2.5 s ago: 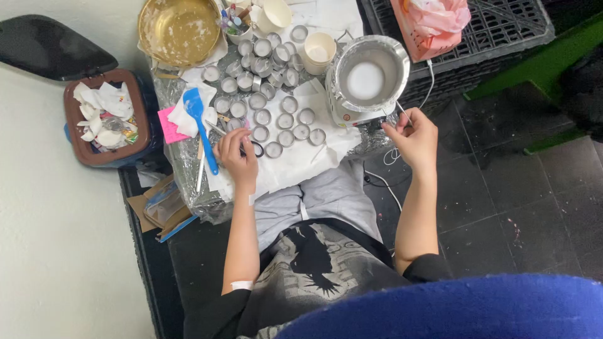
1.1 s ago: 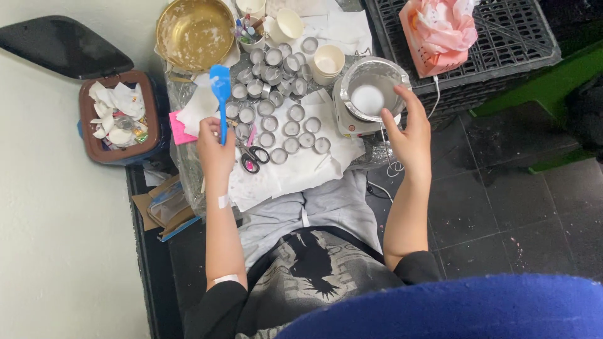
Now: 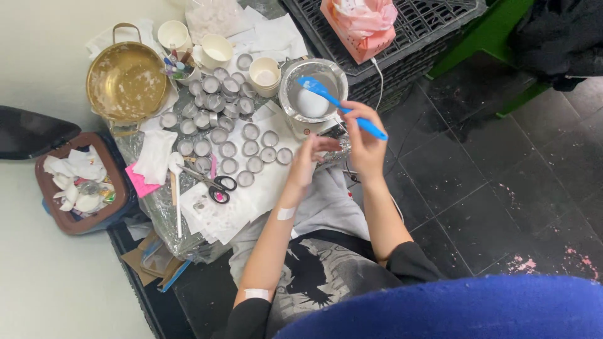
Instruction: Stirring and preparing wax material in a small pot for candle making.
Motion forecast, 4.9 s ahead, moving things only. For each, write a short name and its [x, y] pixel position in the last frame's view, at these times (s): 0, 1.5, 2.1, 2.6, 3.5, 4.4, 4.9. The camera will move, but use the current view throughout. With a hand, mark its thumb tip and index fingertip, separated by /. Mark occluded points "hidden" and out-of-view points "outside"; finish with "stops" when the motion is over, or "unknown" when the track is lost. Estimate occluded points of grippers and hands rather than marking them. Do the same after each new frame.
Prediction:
blue silicone spatula: [340, 105] [352, 82] [342, 80] [330, 57] [316, 81] [326, 80] [329, 80]
left hand: [312, 136]/[334, 141] [292, 142]/[284, 116] [291, 144]/[284, 117] [292, 147]/[285, 118] [286, 141]/[280, 117] [343, 148]/[347, 139] [343, 147]/[345, 137]
right hand: [348, 119]/[347, 115] [367, 53]/[363, 69] [352, 58]/[350, 68] [333, 34]/[334, 30] [316, 61]/[316, 62] [328, 64]/[329, 62] [333, 63]/[334, 62]

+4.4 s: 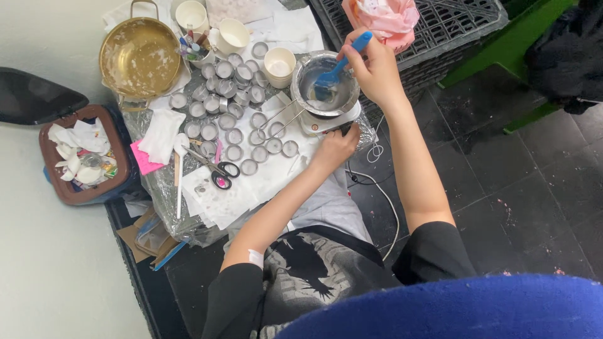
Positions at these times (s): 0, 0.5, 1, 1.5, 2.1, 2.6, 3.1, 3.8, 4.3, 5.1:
blue silicone spatula: [342, 63] [345, 64] [344, 61] [345, 58] [351, 69] [340, 83] [360, 74] [352, 102] [344, 101] [354, 97]
left hand: [349, 140]/[354, 131] [350, 138]/[353, 128] [351, 137]/[360, 128] [348, 136]/[358, 124] [311, 124]/[304, 106] [302, 132]/[296, 110] [304, 132]/[296, 111] [304, 140]/[298, 110] [299, 140]/[300, 109] [296, 141]/[301, 110]
right hand: [346, 47]/[347, 45] [351, 47]/[352, 47] [348, 45]/[349, 43] [350, 41]/[351, 40] [358, 56]/[358, 57] [355, 77]/[351, 82] [373, 48]/[370, 63] [367, 97]/[366, 98] [351, 107]/[356, 105] [369, 92]/[367, 96]

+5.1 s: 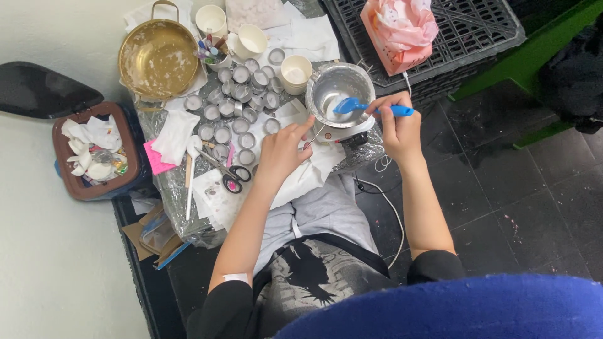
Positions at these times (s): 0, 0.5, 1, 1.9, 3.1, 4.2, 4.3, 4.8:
white paper cup: [296, 71] [296, 71] [296, 71] [291, 76] [291, 84] [281, 55] [286, 53] [290, 61]
white wax chunk: [295, 75] [295, 75] [295, 75] [290, 80] [282, 87] [342, 81] [342, 81] [346, 72]
left hand: [308, 148]/[314, 117] [312, 149]/[314, 120] [295, 87]/[280, 63] [305, 86]/[278, 68] [298, 101]/[279, 63] [299, 66]/[265, 39] [302, 65]/[269, 35] [301, 76]/[279, 43]
right hand: [384, 103]/[382, 107] [391, 98]/[386, 100] [389, 110]/[401, 93] [418, 138]/[455, 130] [290, 99]/[291, 70] [341, 89]/[354, 69] [343, 88]/[352, 68] [344, 81]/[356, 62]

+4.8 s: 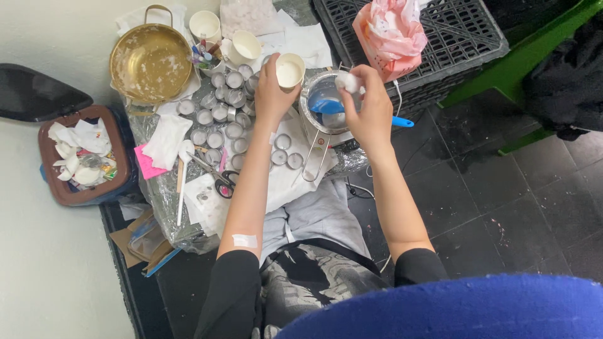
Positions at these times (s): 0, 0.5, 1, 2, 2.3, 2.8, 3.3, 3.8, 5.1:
white wax chunk: [347, 82] [341, 89] [337, 90] [340, 100] [350, 96] [347, 95] [343, 95] [339, 94] [326, 88]
black-handled scissors: [214, 174] [214, 174] [214, 180] [293, 133] [341, 91] [351, 81] [360, 84] [370, 83] [347, 138]
left hand: [299, 85]/[278, 53] [291, 105]/[265, 68] [241, 185]/[217, 165] [299, 132]/[275, 94] [340, 103]/[343, 77] [344, 102]/[343, 53] [329, 91]/[329, 62] [322, 95]/[336, 84] [319, 87]/[329, 86]
right hand: [342, 91]/[354, 73] [338, 98]/[346, 79] [335, 95]/[347, 80] [343, 105]/[352, 98] [353, 104]/[344, 99] [345, 109]/[345, 86] [340, 112]/[340, 86] [351, 99]/[343, 88] [336, 151]/[345, 127]

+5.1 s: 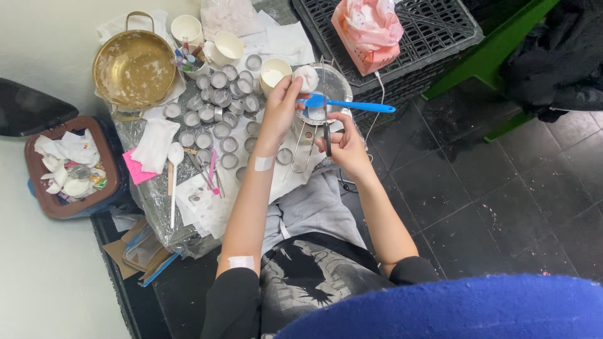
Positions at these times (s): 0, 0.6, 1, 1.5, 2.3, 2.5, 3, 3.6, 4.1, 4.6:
white wax chunk: [305, 79] [314, 84] [316, 89] [316, 88] [313, 84] [315, 83] [321, 89] [319, 86] [319, 85] [314, 82]
left hand: [298, 79]/[308, 78] [305, 82]/[311, 73] [312, 87]/[318, 76] [313, 86]/[310, 70] [313, 83]/[305, 72] [309, 82]/[307, 74] [317, 88]/[315, 86] [318, 84]/[309, 79] [320, 86]/[311, 77] [313, 82]/[309, 71]
right hand: [319, 141]/[327, 118] [324, 139]/[316, 133] [326, 137]/[320, 147] [317, 139]/[318, 147] [325, 128]/[323, 148] [328, 132]/[322, 148] [312, 135]/[317, 150] [311, 136]/[310, 148] [311, 139]/[310, 154] [332, 131]/[319, 150]

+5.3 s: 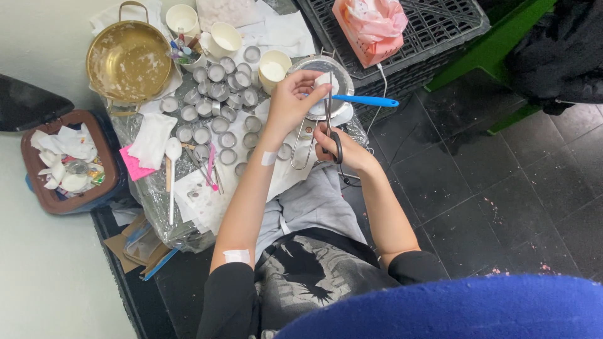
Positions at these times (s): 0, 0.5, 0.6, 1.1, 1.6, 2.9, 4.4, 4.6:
left hand: [328, 89]/[322, 77] [326, 83]/[316, 74] [326, 83]/[315, 75] [326, 88]/[318, 76] [330, 80]/[318, 75] [320, 77]/[312, 76] [318, 75]/[309, 63] [320, 75]/[316, 71]
right hand: [316, 132]/[319, 145] [314, 129]/[312, 144] [314, 130]/[311, 145] [316, 133]/[321, 149] [331, 120]/[318, 141] [313, 122]/[306, 136] [333, 117]/[318, 138] [325, 123]/[317, 136]

